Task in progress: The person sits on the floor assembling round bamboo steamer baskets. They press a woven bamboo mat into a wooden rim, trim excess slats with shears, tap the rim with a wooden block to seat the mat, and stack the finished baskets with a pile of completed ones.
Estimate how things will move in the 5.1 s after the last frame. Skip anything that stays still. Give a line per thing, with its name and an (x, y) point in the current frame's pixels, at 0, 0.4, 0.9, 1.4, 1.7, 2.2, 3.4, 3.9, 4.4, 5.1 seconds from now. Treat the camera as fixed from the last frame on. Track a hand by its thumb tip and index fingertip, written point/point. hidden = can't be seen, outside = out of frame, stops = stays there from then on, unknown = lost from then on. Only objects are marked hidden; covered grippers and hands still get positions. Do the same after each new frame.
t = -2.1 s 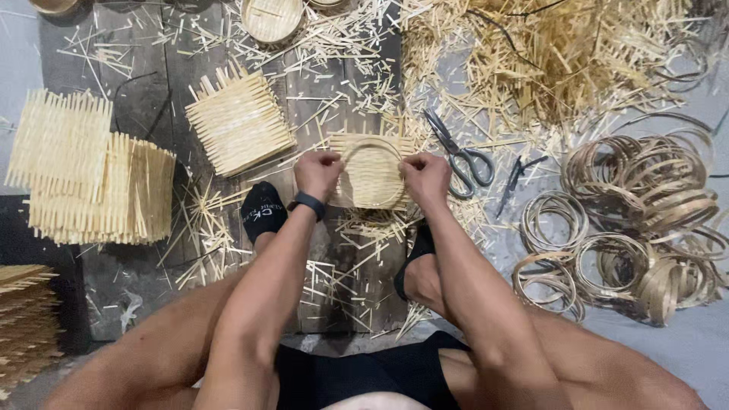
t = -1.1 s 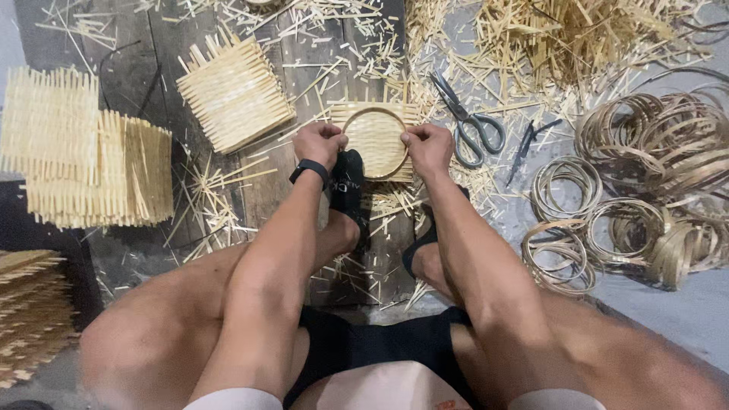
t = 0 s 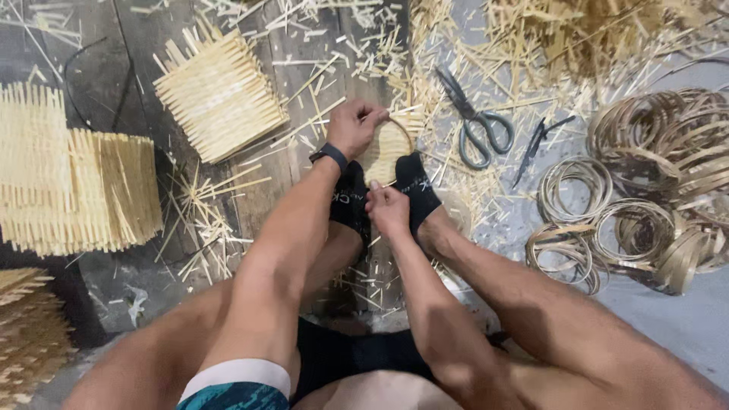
woven bamboo mat: (385, 148) (383, 150) (399, 136) (381, 143) (391, 136) (384, 133) (382, 131) (380, 127) (386, 123) (382, 129)
thin bamboo rim ring: (380, 151) (381, 158) (386, 124) (368, 144) (378, 141) (374, 139) (371, 138) (369, 135) (375, 130) (371, 136)
round wooden block with handle: hidden hidden (376, 112) (367, 141) (379, 139) (376, 137) (372, 135) stops
large metal shears: (472, 117) (472, 117) (472, 117) (464, 116) (465, 145) (436, 133) (445, 126) (441, 125) (435, 121) (454, 119)
left hand: (388, 109)/(380, 111) (386, 110)/(377, 117) (376, 143)/(371, 142) (390, 153)/(378, 130) (391, 162)/(393, 140) (386, 157)/(372, 115) (394, 163)/(387, 125) (388, 158)/(373, 121) (383, 156)/(377, 112) (387, 160)/(390, 127)
right hand: (371, 179)/(367, 194) (401, 133)/(402, 145) (549, 112)/(559, 108) (467, 156)/(479, 131) (453, 174)/(469, 161) (455, 147)/(464, 132) (454, 141)/(470, 127) (452, 143)/(467, 132) (446, 141)/(465, 123) (457, 138)/(476, 130)

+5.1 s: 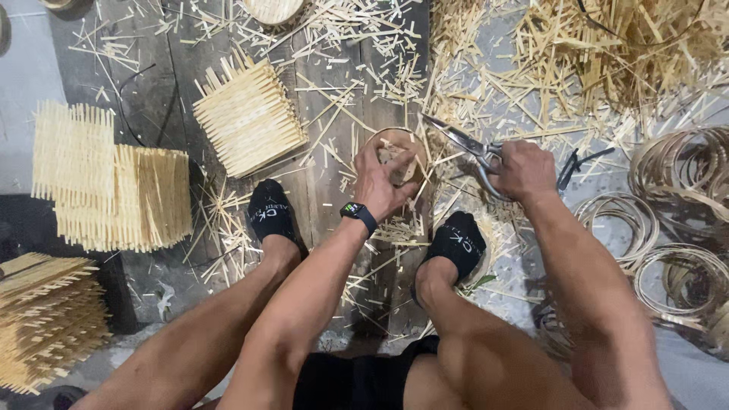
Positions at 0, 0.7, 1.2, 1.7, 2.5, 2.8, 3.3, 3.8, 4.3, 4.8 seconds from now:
woven bamboo mat: (392, 163) (396, 168) (413, 181) (407, 176) (381, 164) outside hidden hidden hidden hidden
thin bamboo rim ring: (392, 163) (396, 168) (413, 181) (407, 176) (381, 164) outside hidden hidden hidden hidden
round wooden block with handle: (393, 159) (396, 167) (412, 183) (406, 175) (444, 163) (456, 159) (408, 160) (395, 160) hidden hidden
large metal shears: (476, 151) (509, 140) stops
woven bamboo mat: (249, 117) (249, 117) (249, 117) (249, 117) (249, 117) (249, 117) (249, 117) (242, 107) (370, 162) (385, 168)
left hand: (407, 187)/(412, 155) (390, 148)/(375, 129) (403, 149)/(401, 145) (387, 187)/(391, 184) (363, 121)/(363, 127) (280, 28)/(311, 36) (392, 146)/(387, 136) (267, 140)/(256, 116) (378, 189)/(388, 177) (365, 171)/(357, 164)
right hand: (484, 168)/(505, 161) (501, 171)/(536, 152) (439, 170)/(440, 172) (432, 184)/(434, 193) (457, 172)/(460, 191) (471, 170)/(463, 185) (439, 159)/(424, 166) (427, 165)/(421, 178) (429, 160)/(432, 158) (423, 168)/(434, 166)

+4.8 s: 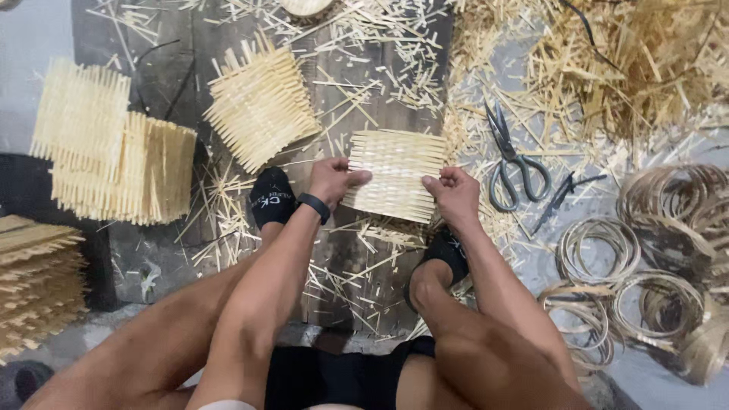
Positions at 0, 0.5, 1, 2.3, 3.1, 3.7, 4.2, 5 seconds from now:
woven bamboo mat: (394, 174) (404, 190) (410, 176) stops
thin bamboo rim ring: hidden hidden (594, 256) (460, 219) (454, 144) (418, 172) (408, 159) (406, 163)
left hand: (368, 176)/(360, 168) (353, 186)/(346, 177) (324, 143)/(279, 121) (438, 111)/(449, 164) (383, 89)/(410, 132) (396, 109)/(380, 133) (373, 137)/(372, 139) (377, 155)/(369, 148)
right hand: (425, 179)/(435, 178) (511, 205)/(528, 200) (564, 252)/(566, 252) (445, 172)/(455, 154) (447, 132)/(456, 107) (464, 120)/(476, 157) (444, 158)/(449, 156) (441, 162)/(447, 157)

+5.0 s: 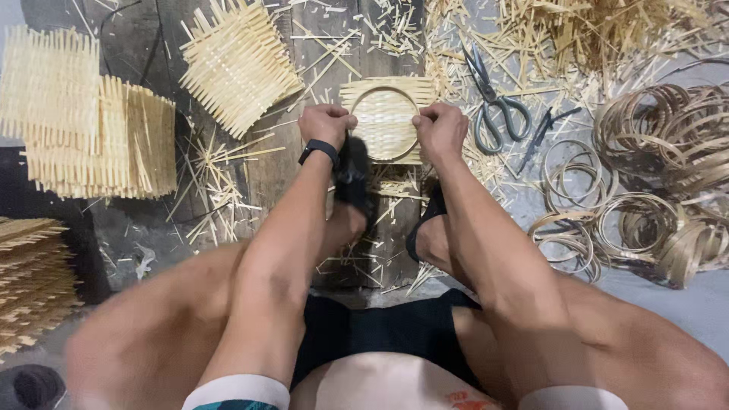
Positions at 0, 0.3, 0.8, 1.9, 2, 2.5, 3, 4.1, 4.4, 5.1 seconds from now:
round wooden block with handle: hidden hidden hidden hidden hidden (394, 93) (383, 122) stops
large metal shears: (491, 101) (491, 101) (491, 101) (491, 101) (491, 101) (491, 101) (485, 108) (455, 142) (460, 133) (444, 123)
woven bamboo mat: (386, 120) (386, 120) (386, 120) (395, 129) (399, 129) (417, 120) (399, 112) (404, 110) (405, 110) (399, 110)
thin bamboo rim ring: (384, 123) (386, 126) (385, 131) (392, 139) (394, 135) (404, 116) (381, 126) (391, 126) (392, 126) (385, 125)
left hand: (354, 117)/(345, 111) (355, 120)/(348, 113) (358, 113)/(352, 104) (399, 90)/(391, 97) (399, 86)/(392, 92) (385, 130)/(392, 121) (406, 138)/(374, 97) (398, 149)/(391, 110) (392, 150)/(398, 110) (388, 153)/(399, 118)
right hand: (418, 118)/(423, 112) (418, 121)/(424, 116) (409, 132)/(413, 142) (411, 116)/(419, 132) (417, 109)/(423, 125) (549, 123)/(570, 114) (480, 146)/(495, 129) (447, 162)/(470, 155) (462, 156)/(483, 147) (458, 144)/(474, 135)

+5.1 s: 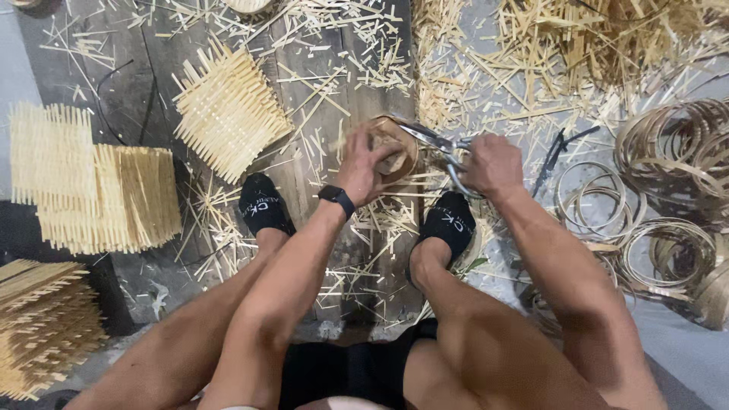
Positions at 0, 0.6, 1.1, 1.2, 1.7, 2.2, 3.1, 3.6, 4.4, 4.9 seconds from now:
round wooden block with handle: (385, 149) (386, 149) (396, 153) (399, 154) (388, 150) (384, 154) (381, 154) (395, 176) (384, 157) (399, 143)
large metal shears: (444, 146) (451, 145) (448, 142) (444, 141) (455, 150) (447, 148) (479, 129) (487, 123) stops
woven bamboo mat: (383, 150) (383, 147) (394, 149) (397, 151) (388, 152) (383, 155) (381, 154) (393, 174) (384, 157) (396, 134)
thin bamboo rim ring: (383, 150) (384, 148) (395, 151) (397, 153) (388, 152) (383, 155) (381, 154) (393, 174) (384, 157) (396, 134)
left hand: (388, 179)/(397, 143) (400, 168)/(372, 131) (392, 181)/(395, 130) (384, 182)/(398, 131) (378, 172)/(388, 134) (400, 173)/(365, 135) (373, 147)/(351, 115) (387, 144)/(387, 134) (365, 160)/(367, 156) (383, 119)/(386, 115)
right hand: (464, 163)/(482, 151) (467, 157)/(485, 145) (464, 160)/(486, 147) (463, 160)/(483, 147) (464, 163)/(482, 155) (460, 162)/(479, 146) (475, 153)/(503, 144) (420, 157)/(425, 157) (413, 172)/(412, 176) (410, 144)/(404, 160)

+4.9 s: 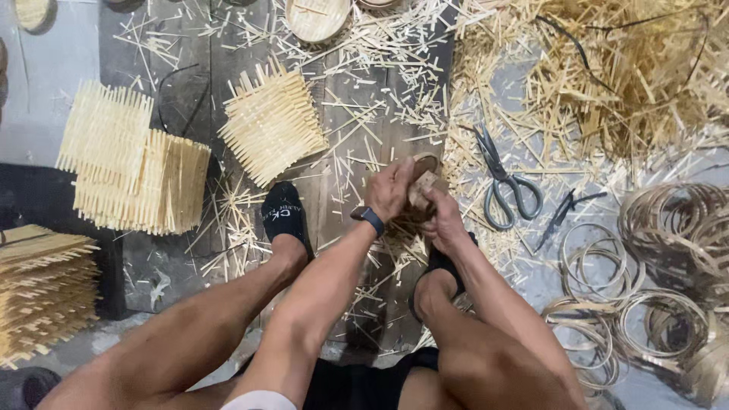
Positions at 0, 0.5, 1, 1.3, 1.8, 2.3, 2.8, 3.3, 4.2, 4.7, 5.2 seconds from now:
round wooden block with handle: (424, 186) (451, 197) (409, 192) (406, 188) (407, 218) hidden hidden hidden hidden hidden hidden
woven bamboo mat: (419, 177) outside hidden hidden hidden hidden hidden hidden hidden hidden hidden
thin bamboo rim ring: (419, 177) outside hidden hidden hidden hidden hidden hidden hidden hidden hidden
woven bamboo mat: (273, 125) (273, 125) (273, 125) (264, 124) (387, 171) (409, 195) (422, 203) stops
thin bamboo rim ring: hidden hidden hidden hidden hidden hidden (596, 280) (531, 241) (445, 245) (441, 230) (416, 164)
left hand: (410, 162)/(411, 158) (286, 38)/(316, 36) (389, 170)/(384, 156) (280, 142)/(278, 120) (375, 195)/(390, 181) (377, 191)/(370, 185) (347, 193)/(333, 173) (443, 195)/(449, 177) (511, 232)/(530, 186) (387, 92)/(404, 158) (377, 101)/(381, 118)
right hand: (431, 188)/(422, 202) (470, 196)/(450, 201) (432, 191)/(425, 184) (426, 195)/(426, 182) (454, 190)/(447, 187) (436, 203)/(448, 201) (551, 247)/(570, 245) (529, 251)/(526, 241) (467, 180)/(482, 178) (418, 152)/(436, 162) (485, 119)/(463, 144)

